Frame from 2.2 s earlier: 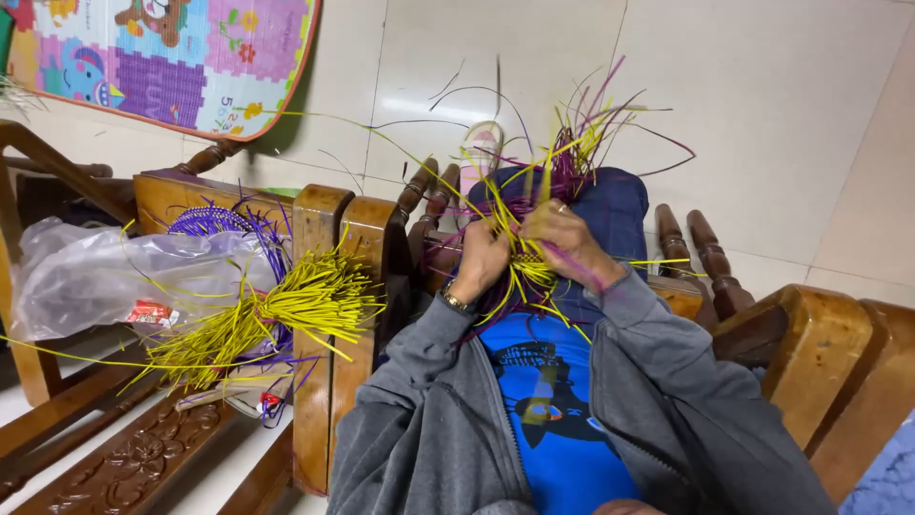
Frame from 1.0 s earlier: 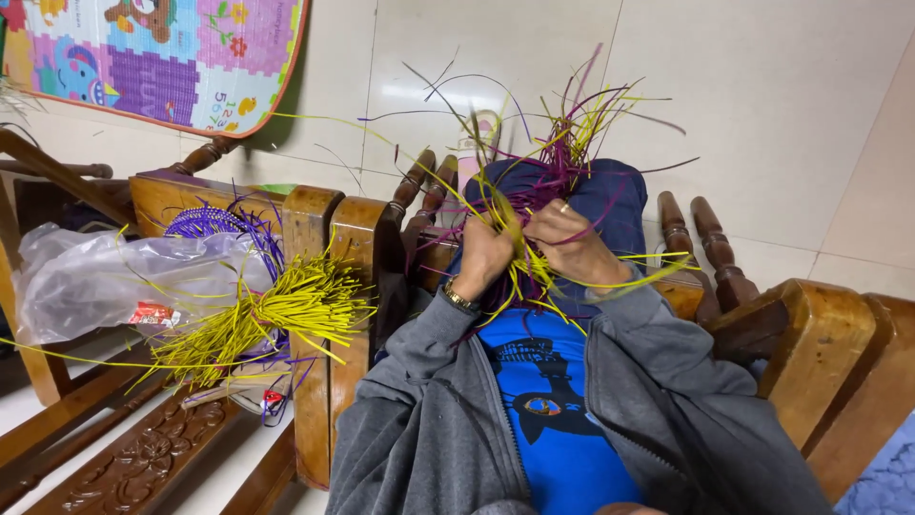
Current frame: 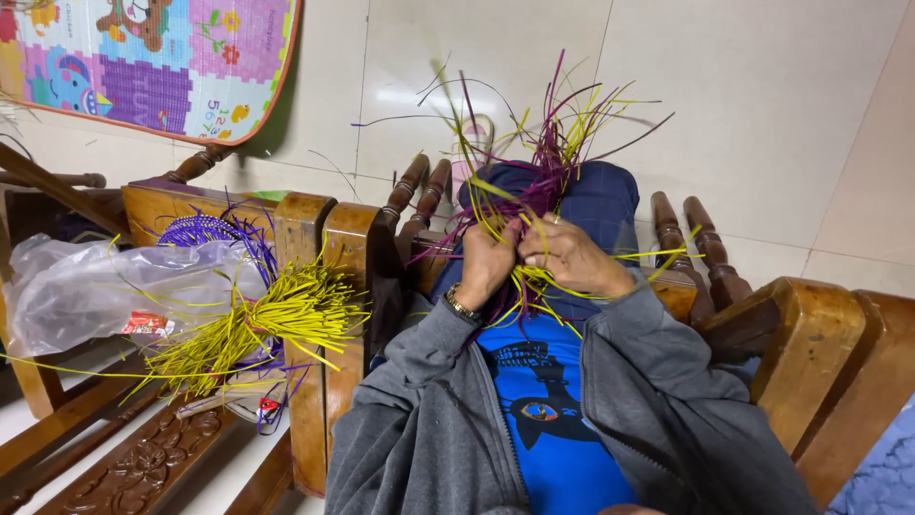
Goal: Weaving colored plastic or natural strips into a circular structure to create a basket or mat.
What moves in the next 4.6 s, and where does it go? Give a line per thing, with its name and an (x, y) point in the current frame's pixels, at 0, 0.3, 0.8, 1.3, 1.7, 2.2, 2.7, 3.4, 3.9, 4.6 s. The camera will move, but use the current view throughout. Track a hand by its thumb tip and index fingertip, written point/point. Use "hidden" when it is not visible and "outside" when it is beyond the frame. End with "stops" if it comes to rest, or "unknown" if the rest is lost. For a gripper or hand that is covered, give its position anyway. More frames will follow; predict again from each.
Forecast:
magenta and yellow woven piece: (529, 215) (528, 219) (526, 217) (529, 217) (531, 212) (527, 217) (518, 228) stops
left hand: (515, 223)/(517, 231) (517, 226)/(517, 235) (520, 213)/(516, 215) (520, 220)/(519, 211) (513, 227)/(508, 222) (501, 221)/(500, 221) (483, 232)/(488, 231) (487, 237)/(494, 235) (497, 235)/(495, 234) (498, 235)/(503, 233)
right hand: (522, 257)/(516, 259) (529, 302)/(527, 307) (526, 214)/(518, 202) (531, 215)/(514, 207) (500, 249)/(505, 241) (475, 301)/(457, 281) (494, 237)/(487, 230) (487, 230)/(485, 228) (480, 222)/(468, 219) (498, 225)/(495, 226)

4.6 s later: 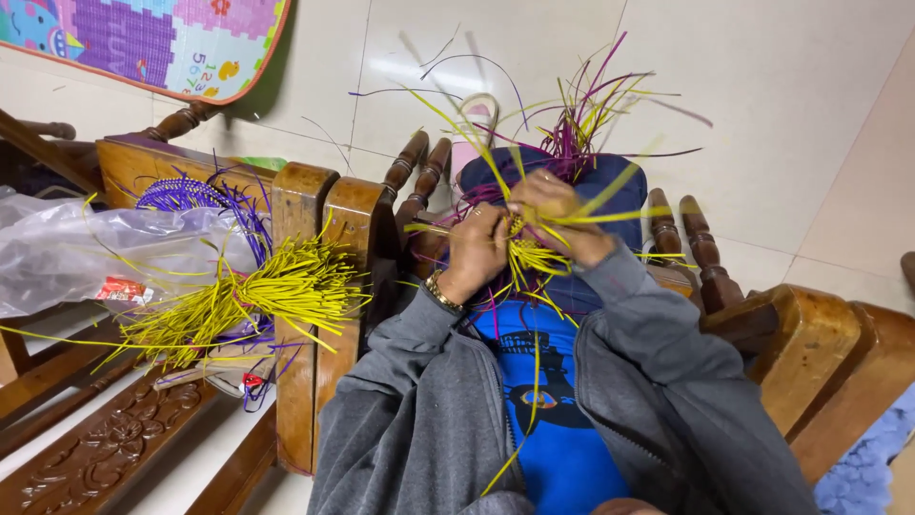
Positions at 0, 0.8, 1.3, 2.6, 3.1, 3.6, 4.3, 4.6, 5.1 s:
left hand: (506, 221)/(510, 220) (509, 216)/(513, 212) (514, 210)/(518, 212) (522, 221)/(523, 213) (519, 209)/(526, 205) (520, 204)/(516, 212) (536, 206)/(523, 205) (516, 211)/(527, 198) (520, 201)/(521, 198)
right hand: (510, 211)/(506, 212) (508, 202)/(500, 206) (531, 230)/(515, 207) (538, 197)/(529, 201) (530, 205)/(522, 202) (524, 193)/(523, 195) (520, 204)/(510, 201) (540, 200)/(535, 199) (523, 252)/(501, 263)

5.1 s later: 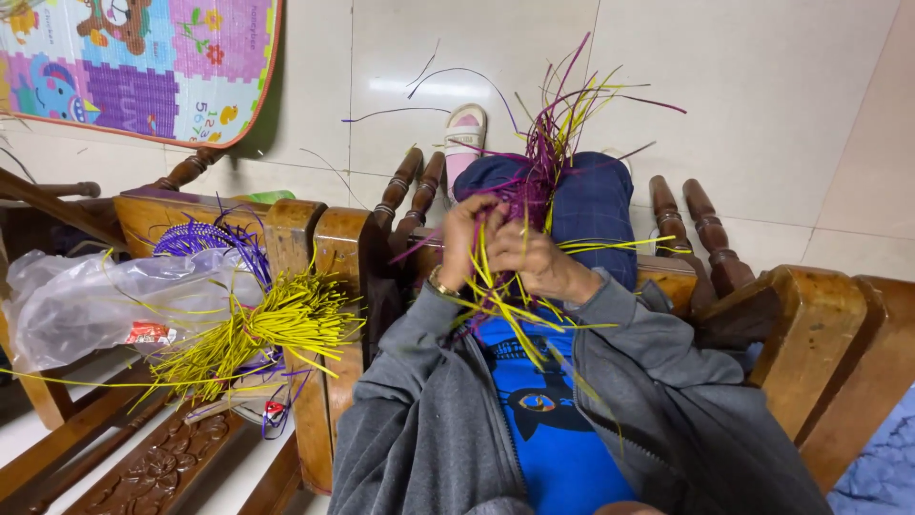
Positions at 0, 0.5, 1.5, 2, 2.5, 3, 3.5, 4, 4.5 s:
magenta and yellow woven piece: (523, 215) (520, 229) (504, 238) (497, 240) (494, 234) (506, 227) stops
left hand: (504, 208)/(504, 205) (464, 186)/(458, 188) (463, 255)/(466, 255) (457, 268)/(453, 255) (455, 268)/(455, 264) (466, 260)/(463, 260) (435, 284)/(432, 283) (428, 306)/(423, 292) (455, 258)/(455, 251)
right hand: (505, 259)/(486, 272) (524, 296)/(496, 305) (492, 295)/(499, 284) (482, 283)/(471, 275) (478, 275)/(479, 267) (488, 272)/(481, 275) stops

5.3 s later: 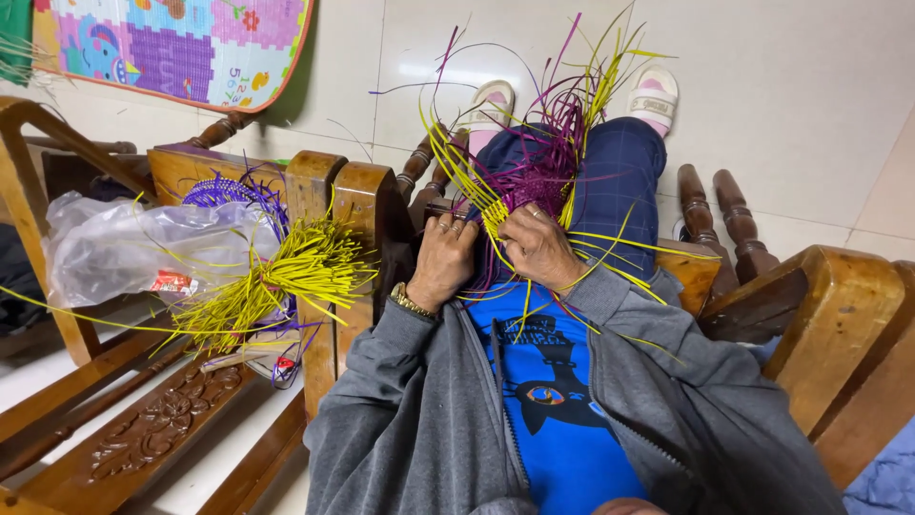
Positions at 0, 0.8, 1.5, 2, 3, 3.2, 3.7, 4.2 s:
left hand: (470, 234)/(474, 233) (443, 274)/(446, 262) (479, 223)/(477, 225) (443, 270)/(439, 271) (522, 189)/(513, 181) (532, 185)/(519, 178) (516, 199)/(522, 202) (518, 185)/(516, 176)
right hand: (510, 237)/(498, 236) (512, 238)/(500, 236) (515, 236)/(502, 235) (515, 238)/(502, 238) (527, 193)/(522, 183) (528, 191)/(522, 179) (525, 189)/(514, 179) (536, 171)/(532, 172)

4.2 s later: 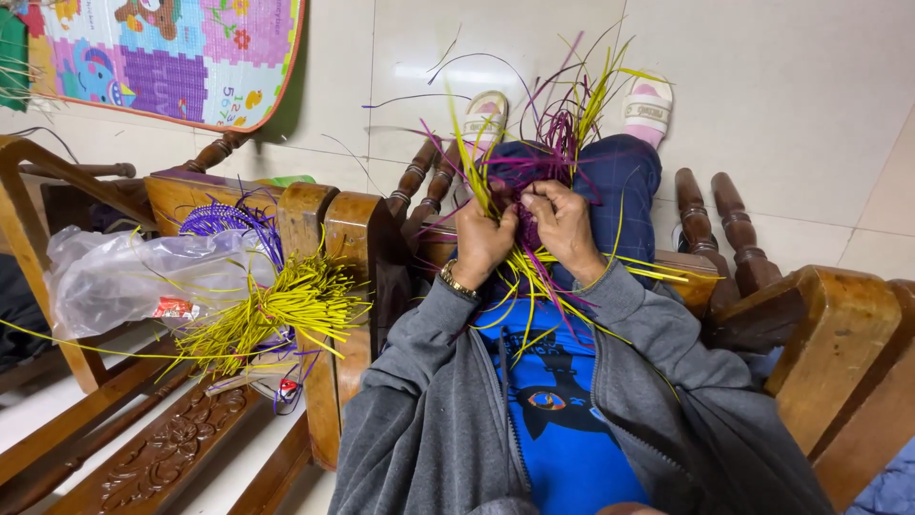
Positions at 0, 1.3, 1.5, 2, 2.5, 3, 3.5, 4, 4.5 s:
left hand: (511, 206)/(508, 198) (506, 215)/(512, 207) (506, 213)/(511, 214) (509, 225)/(507, 221) (506, 216)/(504, 215) (508, 212)/(512, 208) (504, 212)/(509, 205) (507, 214)/(511, 214) (516, 212)/(512, 203)
right hand: (528, 192)/(524, 193) (509, 212)/(504, 202) (506, 206)/(506, 207) (530, 210)/(516, 212) (520, 213)/(509, 202) (514, 201)/(507, 202) (513, 211)/(508, 209) (582, 321)/(578, 321) (517, 216)/(512, 197)

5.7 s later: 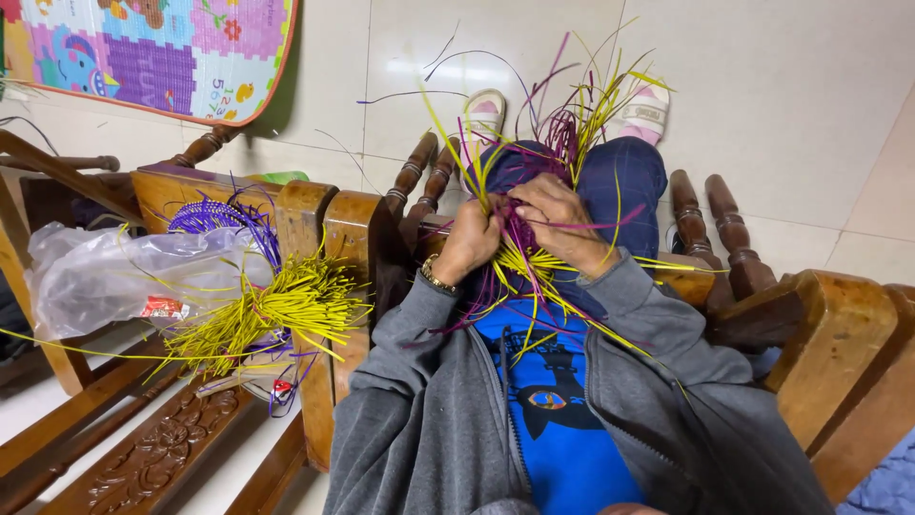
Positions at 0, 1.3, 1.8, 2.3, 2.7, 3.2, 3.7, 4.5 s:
left hand: (498, 215)/(512, 208) (514, 221)/(512, 217) (512, 212)/(510, 213) (519, 207)/(522, 208) (501, 215)/(499, 211) (482, 235)/(479, 239) (487, 239)/(490, 240) (495, 226)/(494, 226)
right hand: (515, 205)/(507, 195) (514, 204)/(512, 214) (521, 191)/(519, 196) (535, 241)/(530, 248) (524, 236)/(522, 226) (509, 213)/(506, 214) (514, 211)/(508, 209) (521, 221)/(507, 224)

